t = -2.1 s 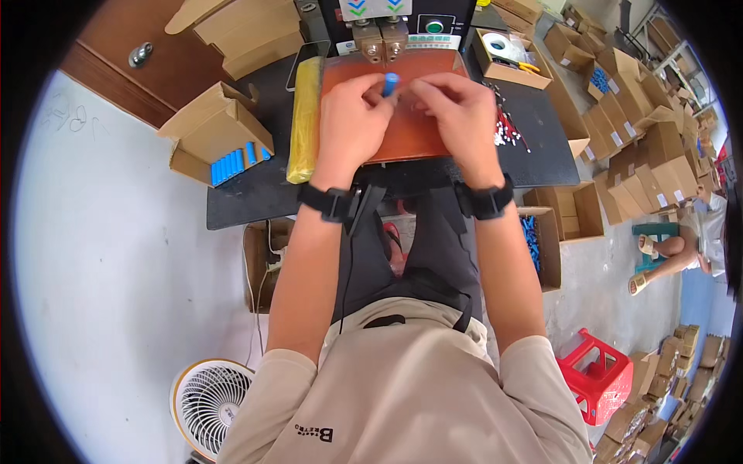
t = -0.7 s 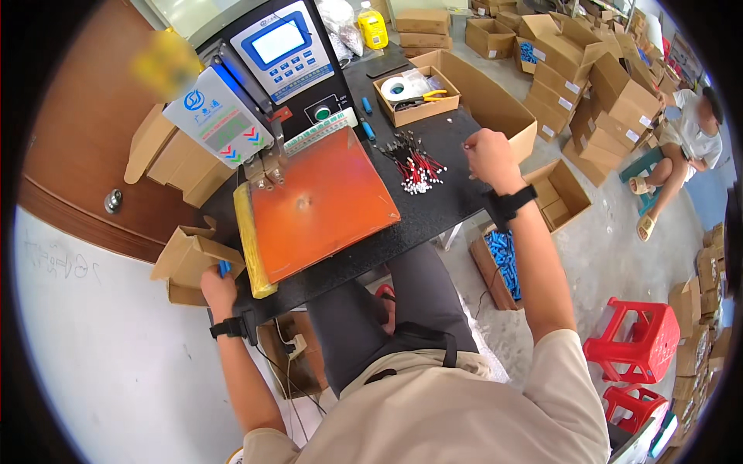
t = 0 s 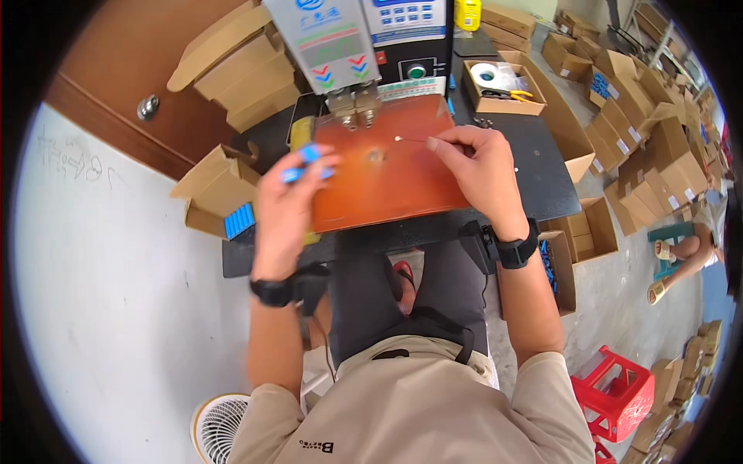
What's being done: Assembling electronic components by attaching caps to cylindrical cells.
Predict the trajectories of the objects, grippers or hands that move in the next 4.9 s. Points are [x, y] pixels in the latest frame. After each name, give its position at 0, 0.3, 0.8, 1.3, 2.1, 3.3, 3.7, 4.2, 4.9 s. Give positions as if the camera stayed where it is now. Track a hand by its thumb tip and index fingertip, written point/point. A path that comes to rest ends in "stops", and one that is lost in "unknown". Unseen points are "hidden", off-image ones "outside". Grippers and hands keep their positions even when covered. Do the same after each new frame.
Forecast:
blue cylindrical cell: [309, 153] [367, 143] [372, 143] [373, 139] [364, 141] [375, 141] [369, 138] [525, 184] hidden
blue cylindrical cell: [293, 175] [349, 160] [356, 162] [357, 156] [347, 161] [360, 154] [355, 149] [330, 145] [326, 148]
thin wire with white connector: [418, 140] [401, 137] [389, 139] [388, 137] [394, 142] [382, 136] [379, 135] hidden hidden
left hand: [321, 164]/[327, 151] [377, 155]/[371, 144] [380, 155]/[373, 147] [378, 154]/[372, 148] [364, 155]/[356, 144] [378, 150]/[381, 144] [376, 144]/[377, 152] [339, 150]/[346, 142] [338, 151]/[347, 150]
right hand: [434, 147]/[437, 144] [418, 142]/[418, 151] [404, 139]/[405, 150] [407, 141]/[406, 149] [429, 146]/[421, 144] [389, 142]/[390, 153] [386, 138]/[384, 148] [551, 180]/[545, 176] [528, 157]/[532, 159]

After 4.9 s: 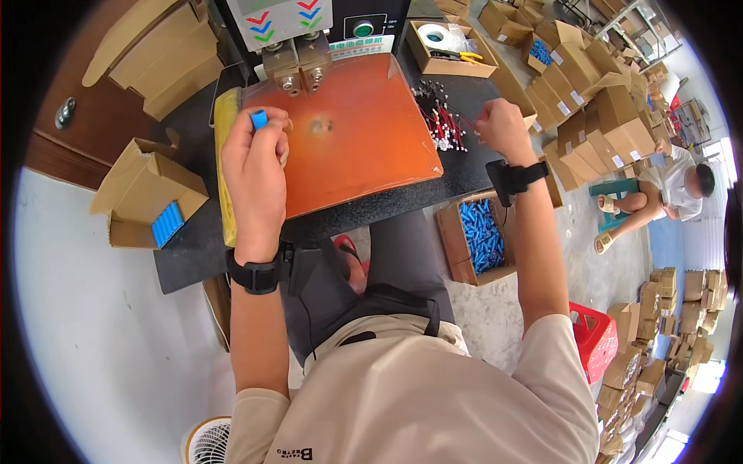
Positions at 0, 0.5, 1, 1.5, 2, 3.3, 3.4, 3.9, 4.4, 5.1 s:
blue cylindrical cell: [259, 119] [259, 120] [306, 108] [314, 107] [315, 107] [297, 114] [310, 107] [313, 103] [315, 105] [316, 96]
thin wire with white connector: [469, 121] [492, 101] [382, 100] [362, 98] hidden [349, 113] [338, 111] [331, 109] [324, 107] [334, 110]
left hand: [274, 122]/[284, 120] [275, 121]/[285, 115] [325, 119]/[311, 116] [332, 113]/[321, 102] [332, 113]/[321, 102] [321, 119]/[319, 119] [323, 115]/[323, 118] [323, 109]/[320, 116] [323, 110]/[318, 117] [322, 106]/[320, 102]
right hand: [480, 120]/[484, 121] [500, 106]/[501, 111] [431, 104]/[428, 109] [401, 103]/[403, 103] unknown

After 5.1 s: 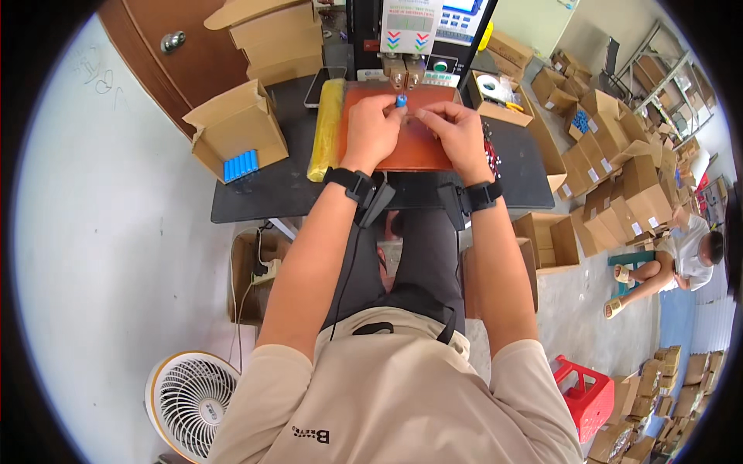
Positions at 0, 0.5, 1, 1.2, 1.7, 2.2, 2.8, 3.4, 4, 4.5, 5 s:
blue cylindrical cell: [401, 102] [493, 140] hidden hidden hidden hidden hidden hidden hidden hidden hidden
blue cylindrical cell: hidden hidden hidden hidden [235, 126] [390, 106] [399, 107] stops
blue cylindrical cell: hidden hidden hidden hidden [233, 141] [379, 113] [382, 115] [383, 115] [380, 117] [382, 117] [376, 122]
thin wire with white connector: hidden hidden hidden hidden hidden [479, 121] [429, 106] [427, 108] [425, 110] [426, 109] [429, 104]
left hand: [404, 110]/[402, 108] [331, 121]/[322, 114] [252, 158]/[238, 162] [250, 159]/[237, 160] [241, 128]/[245, 121] [398, 116]/[390, 111] [401, 117]/[395, 112] [401, 117]/[395, 114] [400, 117]/[395, 112] [403, 118]/[396, 113] [398, 118]/[390, 108]
right hand: [421, 114]/[420, 114] [523, 143]/[516, 141] [547, 228]/[550, 227] [520, 179]/[521, 179] [506, 146]/[507, 149] [494, 129]/[489, 130] [457, 118]/[456, 114] [452, 122]/[451, 115] [449, 127]/[450, 119] [451, 128]/[451, 119] [450, 128]/[444, 114]

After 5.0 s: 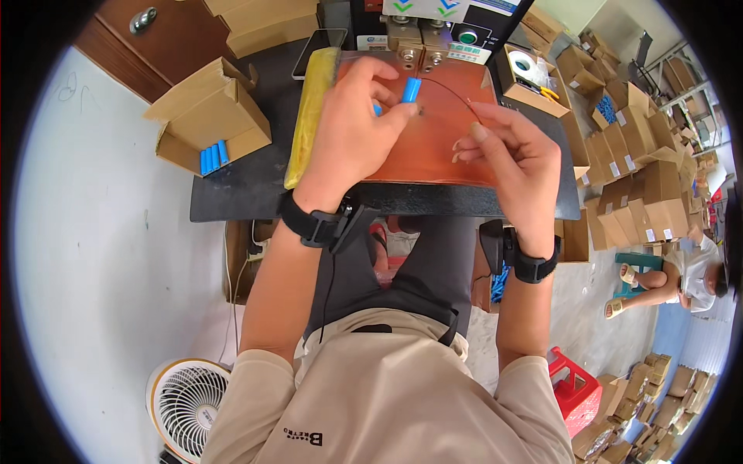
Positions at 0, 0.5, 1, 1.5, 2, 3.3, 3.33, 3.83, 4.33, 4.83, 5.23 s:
blue cylindrical cell: [411, 90] [401, 100] [413, 87] [413, 86] [428, 97] hidden hidden hidden hidden hidden hidden
blue cylindrical cell: [377, 109] [372, 115] [378, 113] [384, 112] [390, 110] hidden hidden [352, 125] [368, 136] [371, 102] [409, 91]
thin wire with white connector: [452, 92] [445, 106] [431, 89] [426, 88] hidden [552, 143] [549, 142] [467, 113] [398, 154] [451, 91] [461, 90]
left hand: [407, 106]/[397, 90] [419, 117]/[416, 107] [419, 97]/[410, 104] [419, 96]/[408, 104] [412, 108]/[405, 100] [341, 77]/[341, 86] [347, 76]/[344, 89] [350, 84]/[348, 73] [297, 79]/[370, 49] [378, 115]/[377, 99] [413, 102]/[412, 95]
right hand: [478, 129]/[471, 107] [478, 110]/[466, 107] [443, 86]/[433, 101] [438, 84]/[430, 98] [461, 96]/[454, 102] [556, 147]/[551, 151] [557, 145]/[550, 148] [493, 125]/[483, 135] [377, 173]/[387, 154] [460, 126]/[456, 118] [492, 103]/[478, 114]

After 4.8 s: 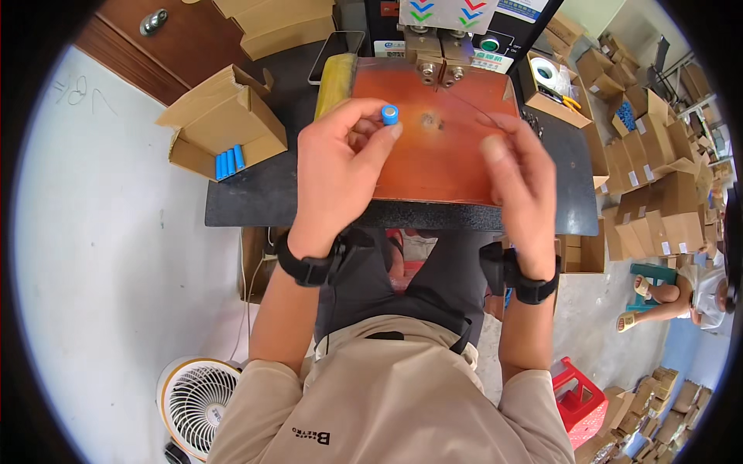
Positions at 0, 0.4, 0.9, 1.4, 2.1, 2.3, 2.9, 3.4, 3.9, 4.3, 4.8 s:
blue cylindrical cell: [390, 115] [430, 103] [434, 101] [436, 99] [424, 106] [426, 104] [432, 99] [432, 99] [431, 99] [428, 94] [442, 108]
thin wire with white connector: [474, 107] [484, 104] [469, 103] [471, 105] [465, 114] [458, 128] [456, 114] [445, 113] [442, 112] [439, 111] hidden
left hand: [398, 130]/[397, 112] [433, 115]/[433, 107] [434, 113]/[429, 106] [432, 111]/[426, 102] [424, 120]/[425, 110] [417, 103]/[418, 98] [436, 110]/[432, 115] [433, 111]/[429, 113] [434, 111]/[429, 116] [429, 108]/[428, 105] [392, 102]/[389, 83]
right hand: [482, 144]/[479, 135] [516, 119]/[501, 131] [497, 111]/[481, 124] [497, 110]/[483, 125] [510, 122]/[497, 121] [490, 141]/[479, 145] [481, 114]/[473, 115] [461, 111]/[453, 114] unknown

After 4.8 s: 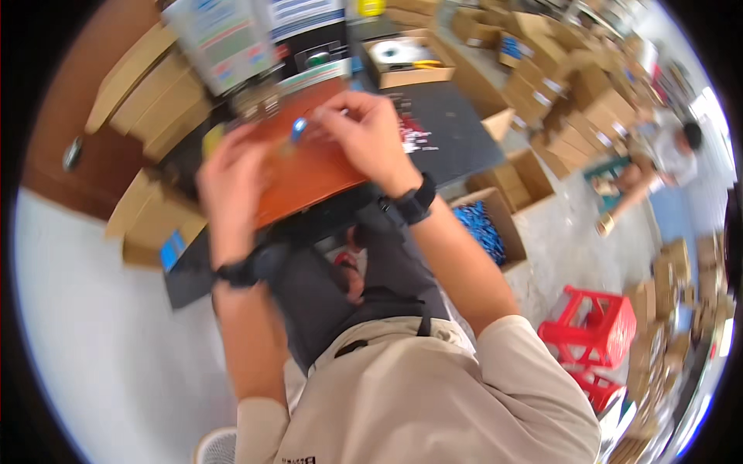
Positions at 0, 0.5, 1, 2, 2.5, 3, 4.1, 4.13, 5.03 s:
blue cylindrical cell: [297, 130] [509, 221] hidden hidden hidden hidden hidden hidden hidden
pair of blue cylindrical cells: hidden hidden hidden [135, 234] [236, 170] [269, 157] [281, 132] stops
thin wire with white connector: hidden hidden hidden hidden hidden [329, 120] [311, 119] stops
left hand: [258, 145]/[255, 131] [177, 231]/[164, 244] [175, 229]/[163, 233] [131, 236]/[131, 226] [238, 169]/[236, 156] [284, 163]/[274, 153] [291, 137]/[285, 134] stops
right hand: [324, 113]/[321, 117] [530, 185]/[538, 177] [390, 122]/[397, 119] [423, 102]/[424, 101] [376, 95]/[372, 94] [351, 119]/[346, 124] [336, 110]/[336, 122] stops

